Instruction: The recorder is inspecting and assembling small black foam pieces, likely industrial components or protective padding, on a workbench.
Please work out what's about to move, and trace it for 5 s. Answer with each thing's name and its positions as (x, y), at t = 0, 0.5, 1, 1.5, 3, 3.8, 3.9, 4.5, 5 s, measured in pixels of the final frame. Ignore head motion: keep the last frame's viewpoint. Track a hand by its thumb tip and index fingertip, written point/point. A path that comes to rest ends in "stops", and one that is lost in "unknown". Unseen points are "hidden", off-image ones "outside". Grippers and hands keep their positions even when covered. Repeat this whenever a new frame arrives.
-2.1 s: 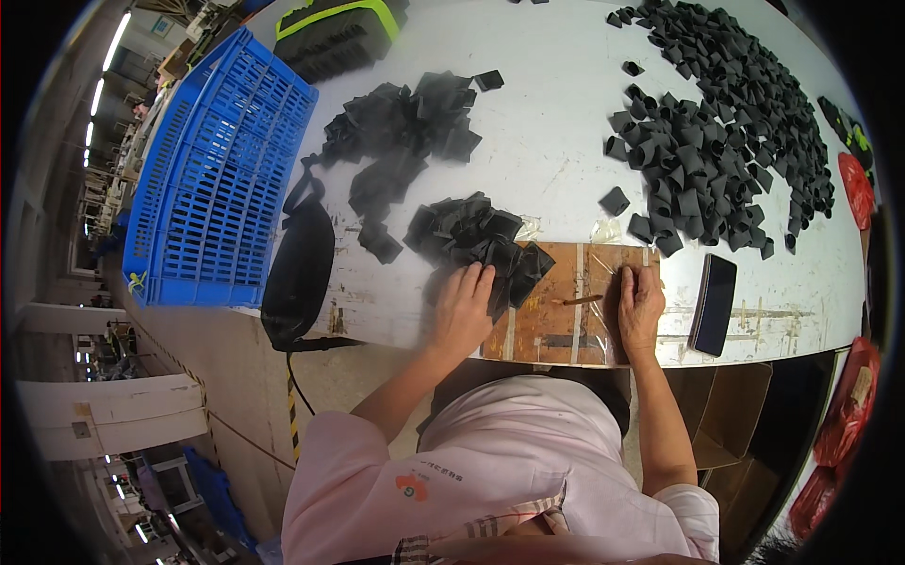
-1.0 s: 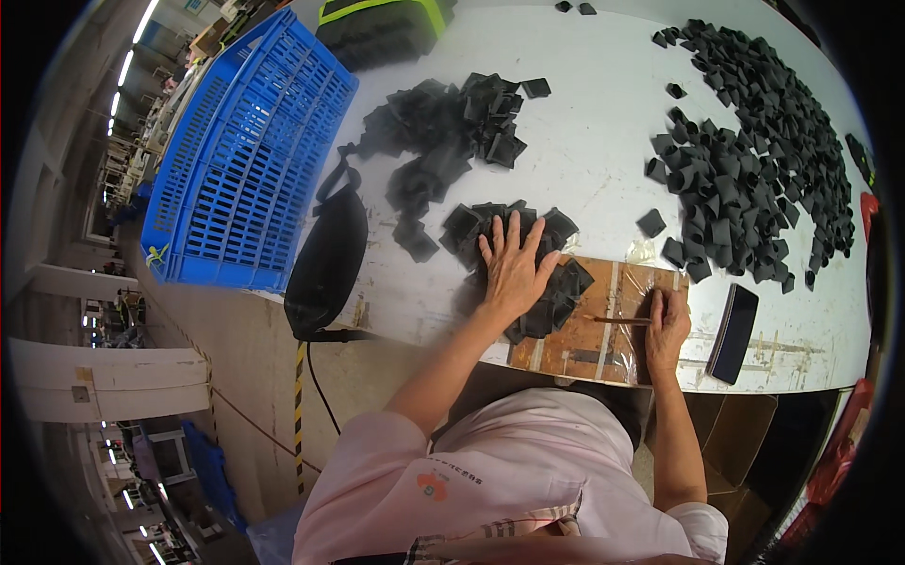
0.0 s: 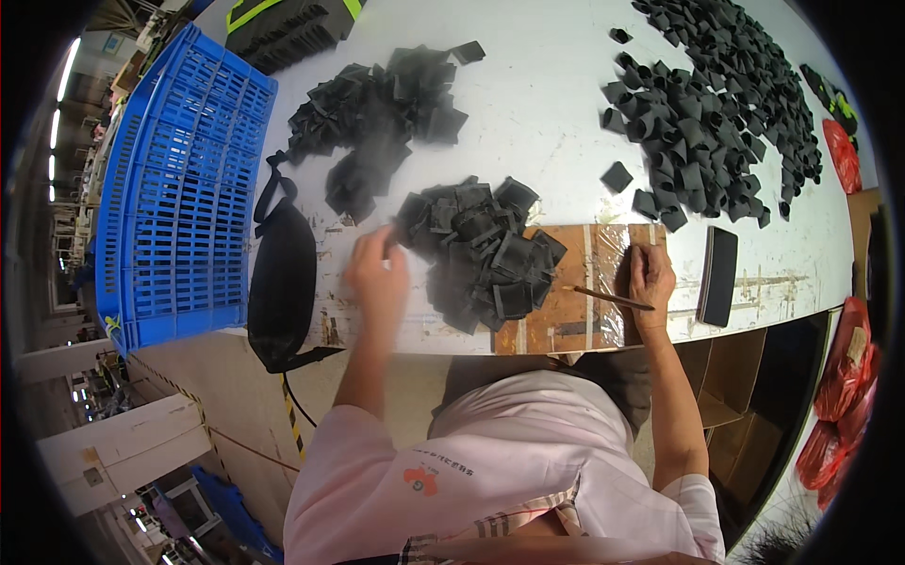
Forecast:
black foam sleeve: hidden hidden (580, 330) (572, 346) (611, 300) (612, 296) (621, 295) (597, 291) (610, 296)
left hand: (391, 250)/(392, 225) (470, 274)/(475, 253) (545, 343)/(554, 313) (561, 352)/(564, 348) (588, 294)/(596, 266) (595, 289)/(598, 278) (608, 293)/(617, 272) (562, 286)/(569, 275) (605, 300)/(600, 291)
right hand: (639, 252)/(640, 251) (640, 261)/(641, 261) (596, 331)/(597, 324) (584, 354)/(575, 341) (629, 271)/(617, 296) (607, 309)/(629, 288) (606, 303)/(621, 289) (617, 297)/(624, 283) (617, 308)/(623, 291)

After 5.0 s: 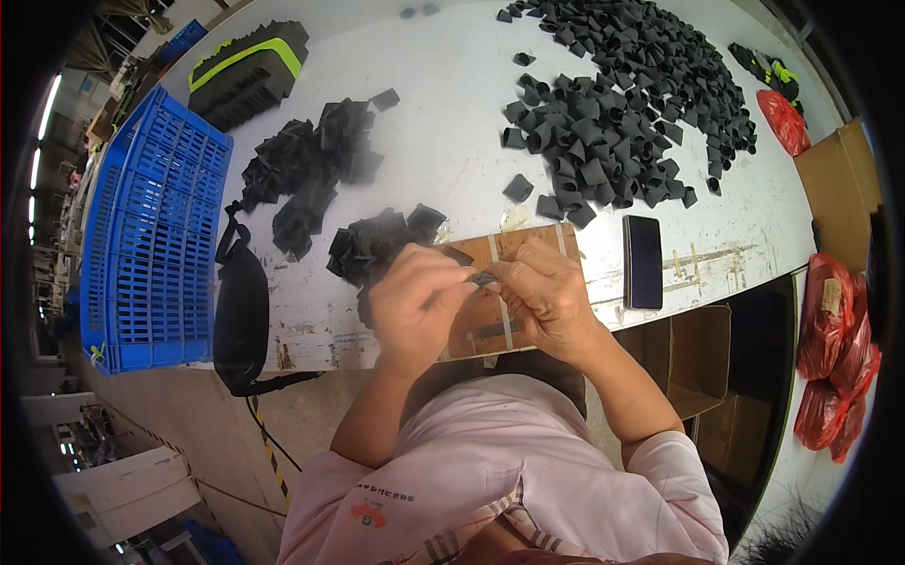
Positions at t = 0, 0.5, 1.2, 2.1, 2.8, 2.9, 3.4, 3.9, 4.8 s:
black foam sleeve: hidden hidden hidden (444, 299) (419, 304) (423, 308) (465, 324) (488, 288) (462, 277)
left hand: (475, 282)/(467, 274) (468, 271)/(463, 259) (434, 273)/(425, 267) (418, 298)/(413, 290) (419, 313)/(414, 307) (429, 316)/(424, 308) (452, 322)/(444, 302) (462, 283)/(471, 265) (416, 272)/(429, 269)
right hand: (498, 293)/(494, 274) (508, 286)/(501, 273) (485, 325)/(490, 328) (453, 316)/(458, 312) (424, 318)/(419, 298) (430, 320)/(427, 302) (481, 317)/(477, 325) (501, 265)/(501, 288) (495, 281)/(491, 265)

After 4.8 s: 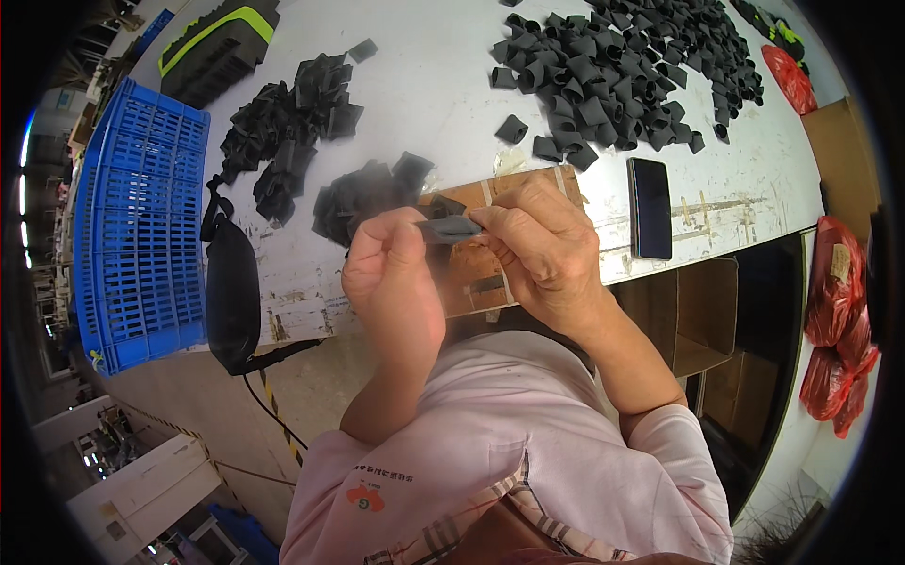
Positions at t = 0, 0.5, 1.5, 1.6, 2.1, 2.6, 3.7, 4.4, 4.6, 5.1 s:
black foam sleeve: (448, 229) (464, 230) (512, 172) (526, 189) hidden hidden hidden hidden hidden hidden
black foam sleeve: hidden hidden hidden hidden hidden hidden (424, 292) (448, 292) (451, 282) (472, 300)
left hand: (396, 228)/(410, 223) (448, 234)/(443, 224) (402, 225)/(402, 220) (425, 226)/(418, 211) (436, 239)/(437, 233) (439, 241)/(439, 230) (391, 296)/(388, 287) (433, 288)/(432, 288) (442, 292)/(441, 293) (458, 291)/(456, 289)
right hand: (488, 231)/(481, 214) (485, 242)/(494, 228) (532, 173)/(542, 180) (546, 190)/(548, 189) (563, 21)/(557, 7) (545, 230)/(541, 228) (436, 276)/(439, 266) (457, 270)/(469, 270) (454, 289)/(469, 268) (476, 285)/(482, 278)

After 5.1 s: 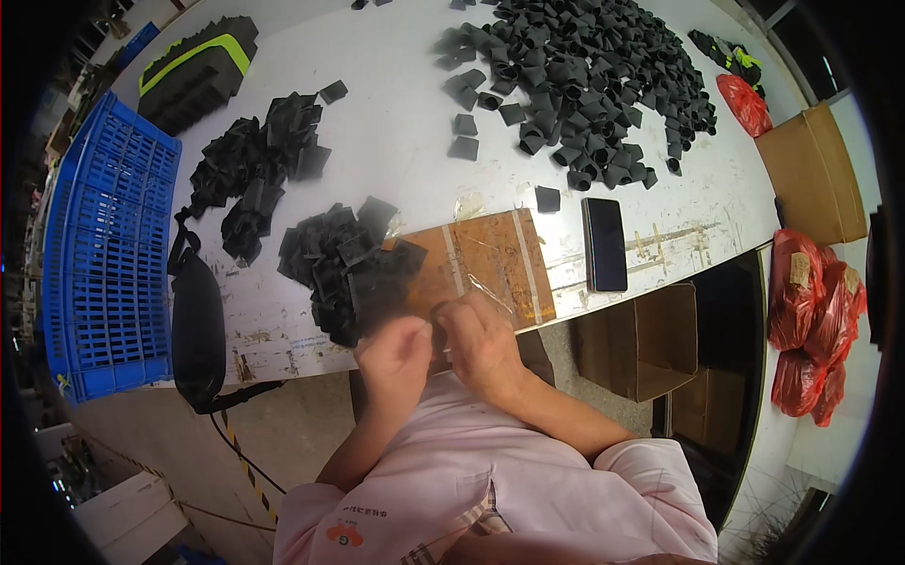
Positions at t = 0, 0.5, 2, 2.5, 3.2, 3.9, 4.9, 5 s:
black foam sleeve: (438, 339) (446, 309) (451, 278) (425, 274) (440, 273) (475, 259) hidden hidden
left hand: (424, 331)/(422, 330) (431, 309)/(425, 301) (435, 269)/(440, 261) (383, 275)/(392, 262) (437, 275)/(420, 277) (392, 290)/(382, 249) (411, 335)/(405, 325) (411, 339)/(411, 330)
right hand: (442, 325)/(447, 318) (453, 307)/(457, 297) (434, 297)/(450, 259) (457, 285)/(460, 260) (457, 279)/(454, 263) (478, 277)/(481, 271) (459, 327)/(457, 338) (447, 331)/(450, 339)

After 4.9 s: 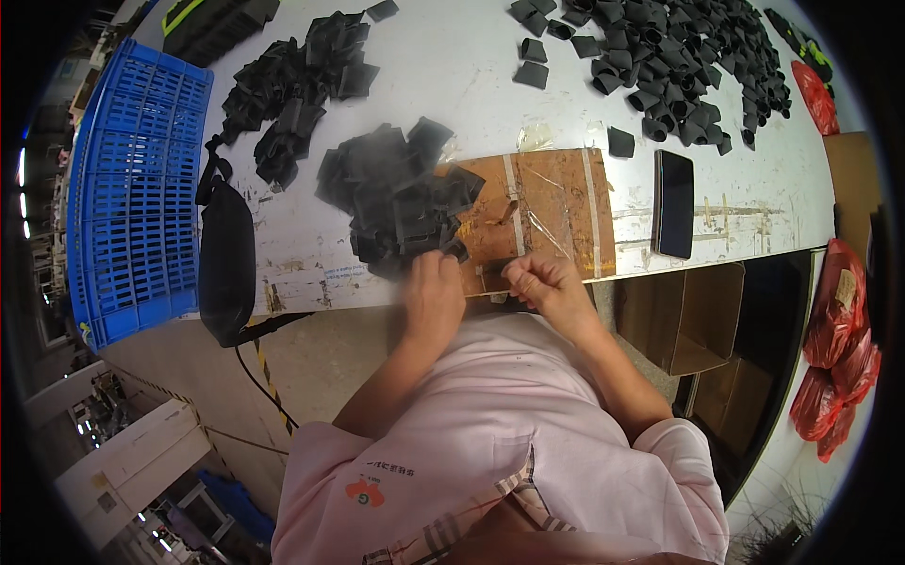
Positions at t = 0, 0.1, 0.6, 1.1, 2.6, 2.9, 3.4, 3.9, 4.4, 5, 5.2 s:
black foam sleeve: (454, 251) (462, 256) (496, 269) (485, 265) (518, 219) (481, 200) (495, 208) hidden hidden hidden hidden
black foam sleeve: hidden hidden hidden hidden hidden hidden hidden hidden hidden (452, 215) (497, 256)
left hand: (457, 272)/(451, 261) (457, 277)/(458, 267) (484, 277)/(481, 269) (482, 274)/(481, 272) (498, 202)/(504, 175) (424, 190)/(440, 184) (476, 209)/(477, 184) (433, 192)/(422, 169) (423, 178)/(411, 167) (441, 214)/(442, 206) (485, 259)/(483, 252)
right hand: (511, 271)/(507, 281) (497, 273)/(498, 282) (511, 287)/(510, 268) (491, 289)/(501, 270) (509, 256)/(543, 186) (501, 225)/(526, 198) (526, 218)/(526, 201) (548, 204)/(532, 218) (507, 248)/(509, 257) (495, 259)/(503, 253) (501, 265)/(511, 248)

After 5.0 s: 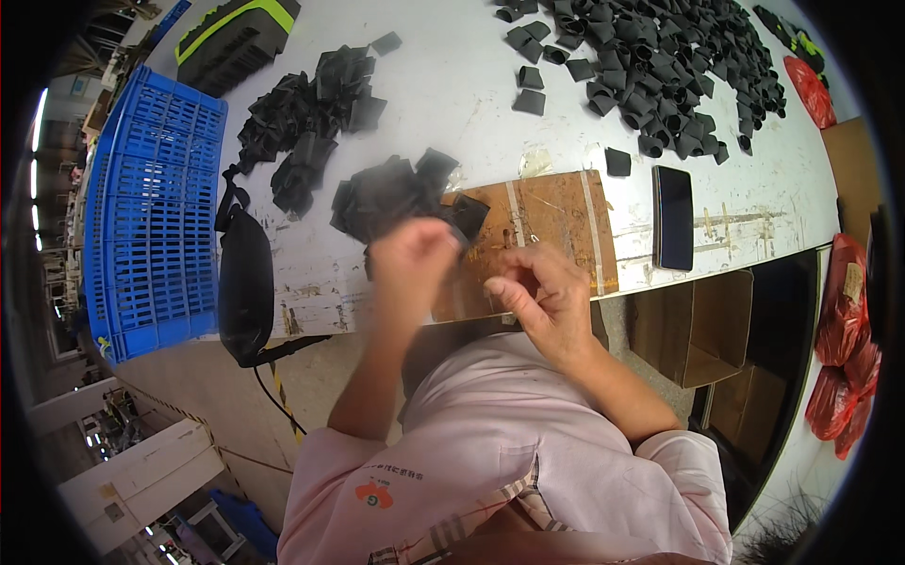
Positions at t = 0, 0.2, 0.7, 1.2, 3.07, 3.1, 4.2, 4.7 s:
black foam sleeve: (458, 240) (500, 277) (501, 277) (497, 243) (502, 237) (499, 236) (489, 241) (500, 233)
left hand: (448, 240)/(448, 232) (489, 281)/(487, 274) (478, 262)/(473, 247) (466, 235)/(477, 211) (451, 242)/(456, 224) (448, 242)/(455, 224) (463, 248)/(460, 241) (497, 239)/(496, 223)
right hand: (498, 280)/(506, 274) (504, 286)/(512, 270) (528, 273)/(520, 277) (518, 221)/(522, 248) (528, 252)/(533, 222) (531, 252)/(536, 222) (519, 257)/(521, 234) (519, 252)/(516, 232)

